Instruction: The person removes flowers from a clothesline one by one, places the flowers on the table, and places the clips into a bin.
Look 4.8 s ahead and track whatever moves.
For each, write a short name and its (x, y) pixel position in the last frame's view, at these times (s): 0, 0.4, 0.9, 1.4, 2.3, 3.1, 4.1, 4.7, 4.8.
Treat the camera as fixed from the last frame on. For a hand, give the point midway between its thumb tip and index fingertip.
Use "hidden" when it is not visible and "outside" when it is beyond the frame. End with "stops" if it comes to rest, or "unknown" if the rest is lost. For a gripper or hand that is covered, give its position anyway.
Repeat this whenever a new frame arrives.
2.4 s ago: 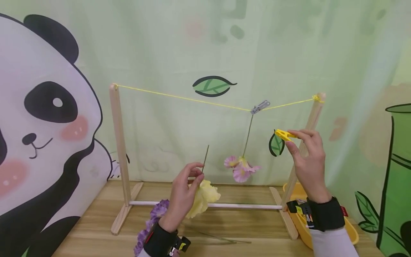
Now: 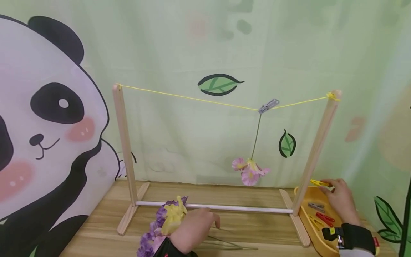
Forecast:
yellow clothespin: (320, 184) (317, 219) stops
left hand: (210, 218) (209, 218) (206, 217) (215, 212) (227, 197) (232, 154) (250, 137) stops
right hand: (309, 181) (306, 195) (306, 194) (305, 181) (272, 178) (279, 141) (261, 103) (260, 109) (261, 109)

